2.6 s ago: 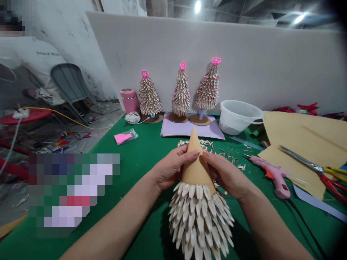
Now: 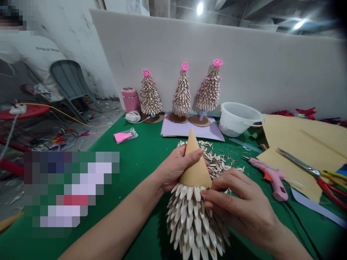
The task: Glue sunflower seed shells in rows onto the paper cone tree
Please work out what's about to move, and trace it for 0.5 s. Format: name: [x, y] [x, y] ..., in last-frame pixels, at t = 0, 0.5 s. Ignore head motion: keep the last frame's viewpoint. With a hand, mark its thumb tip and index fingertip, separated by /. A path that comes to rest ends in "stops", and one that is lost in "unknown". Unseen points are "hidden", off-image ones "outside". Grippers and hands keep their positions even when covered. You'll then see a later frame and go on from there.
right hand: [210, 200]/[202, 196] [220, 204]/[211, 191]

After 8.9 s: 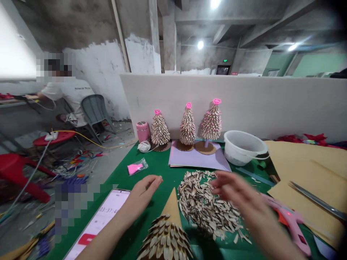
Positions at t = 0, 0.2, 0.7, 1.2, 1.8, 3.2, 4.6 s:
paper cone tree with seed shells: [168, 233] [168, 233] [173, 230] [173, 243] outside [185, 226] [182, 243]
left hand: [161, 178]/[162, 184] [166, 179]/[166, 190] [167, 192]/[168, 202] [177, 206]/[181, 196] [186, 211]/[187, 202] [183, 191]/[184, 193] [183, 198]/[187, 198]

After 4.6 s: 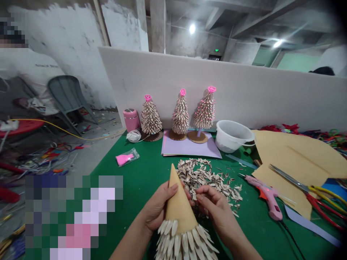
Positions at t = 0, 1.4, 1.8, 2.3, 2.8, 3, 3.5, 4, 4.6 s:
paper cone tree with seed shells: [182, 227] [180, 227] [177, 229] stops
sunflower seed shell: [195, 195] [199, 199] [189, 221] [186, 226] stops
right hand: [197, 194]/[197, 194] [201, 208]/[197, 204] [196, 233]/[185, 229] [193, 242]/[181, 233] [195, 242]/[182, 236] [193, 242]/[182, 236] [193, 241]/[183, 238] [196, 238]/[186, 239] [196, 241]/[185, 239]

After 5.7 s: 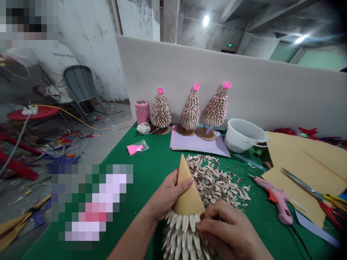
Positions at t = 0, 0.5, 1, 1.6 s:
paper cone tree with seed shells: [187, 219] [187, 219] [190, 218] [185, 209]
left hand: [194, 180]/[192, 177] [194, 179]/[192, 177] [193, 179]/[191, 177] [180, 169]/[184, 170]
right hand: [205, 229]/[196, 229] [209, 236]/[199, 227] [231, 205]/[226, 194] [272, 200]/[269, 195]

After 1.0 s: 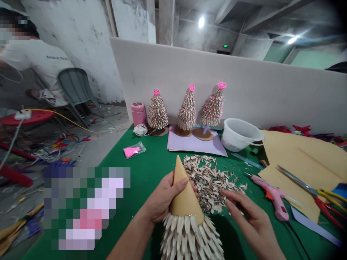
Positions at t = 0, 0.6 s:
paper cone tree with seed shells: [187, 220] [181, 211]
left hand: [189, 180]/[187, 178] [177, 170]/[181, 171]
right hand: [227, 205]/[223, 194] [268, 198]/[265, 193]

